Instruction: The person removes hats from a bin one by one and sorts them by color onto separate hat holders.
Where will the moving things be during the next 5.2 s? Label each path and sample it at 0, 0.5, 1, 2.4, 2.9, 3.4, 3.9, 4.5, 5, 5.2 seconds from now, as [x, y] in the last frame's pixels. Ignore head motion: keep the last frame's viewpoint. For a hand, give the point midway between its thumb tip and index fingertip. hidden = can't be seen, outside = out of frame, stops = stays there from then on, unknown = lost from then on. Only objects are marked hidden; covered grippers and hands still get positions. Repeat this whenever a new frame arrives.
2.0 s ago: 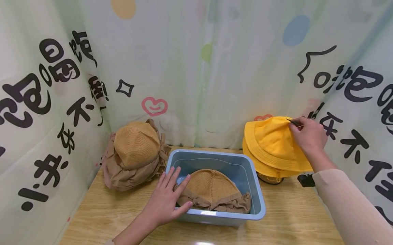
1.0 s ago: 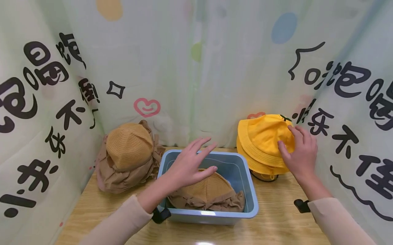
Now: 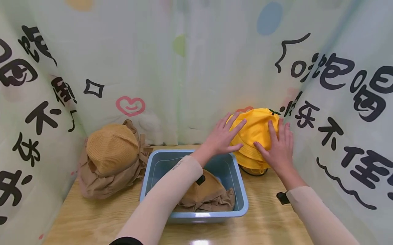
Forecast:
yellow bucket hat: [257, 133] [255, 133] [255, 133] [254, 139] stops
left hand: [248, 132] [257, 136] [256, 138] [254, 140] [256, 141] [257, 140] [252, 141] [237, 136] [223, 141] [217, 145]
right hand: [265, 133] [264, 133] [263, 133] [260, 138] [260, 139] [261, 135] [259, 138] [247, 142] [238, 156] [237, 161]

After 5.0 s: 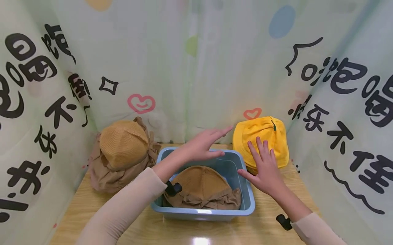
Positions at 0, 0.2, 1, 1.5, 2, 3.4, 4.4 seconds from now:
tan knit hat with brown brim: [203, 188] [203, 188] [203, 188] [203, 188] [203, 188] [206, 191] [209, 180]
left hand: [233, 141] [228, 145] [215, 159] [215, 159] [210, 170] [209, 175] [216, 155]
right hand: [247, 156] [246, 161] [235, 185] stops

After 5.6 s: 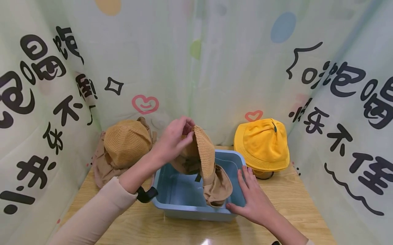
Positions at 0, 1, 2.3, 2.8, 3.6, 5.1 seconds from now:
tan knit hat with brown brim: [203, 162] [164, 140] [130, 133] [133, 136] [134, 139] [154, 140]
left hand: [198, 130] [158, 105] [120, 99] [124, 103] [128, 107] [151, 123]
right hand: [236, 185] [235, 185] [194, 149] [161, 118] [152, 118] [172, 122]

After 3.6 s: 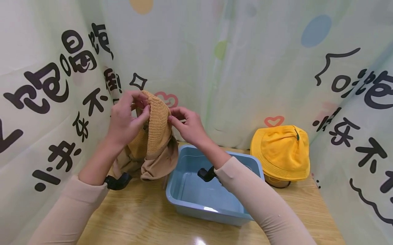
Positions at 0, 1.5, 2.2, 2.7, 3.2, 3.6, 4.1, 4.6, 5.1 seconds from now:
tan knit hat with brown brim: [156, 135] [175, 137] [159, 133] [153, 133] [153, 135] [152, 138] [150, 138] [148, 140] [146, 139]
left hand: [153, 103] [172, 120] [148, 110] [141, 110] [140, 114] [138, 117] [137, 119] [136, 120] [135, 121]
right hand: [174, 115] [192, 121] [191, 118] [185, 120] [184, 123] [182, 126] [181, 127] [178, 130] [174, 128]

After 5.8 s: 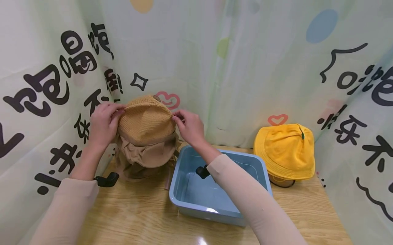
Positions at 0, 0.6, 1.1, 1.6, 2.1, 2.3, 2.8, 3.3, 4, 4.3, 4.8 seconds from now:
tan knit hat with brown brim: [147, 131] [149, 139] [150, 136] [149, 136] stops
left hand: [133, 110] [138, 120] [158, 123] [157, 127] [154, 130] [154, 132] [152, 135] [150, 132] [150, 135] [154, 130] [154, 134]
right hand: [178, 118] [176, 126] [165, 121] [163, 123] [164, 125] [165, 126] [165, 130] [159, 129] stops

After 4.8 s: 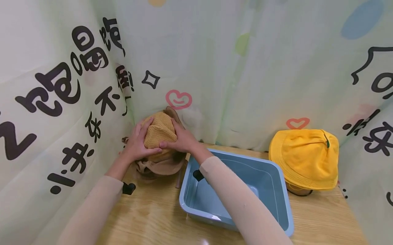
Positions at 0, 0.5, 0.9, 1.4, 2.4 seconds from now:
right hand: [172, 130] [168, 138] stops

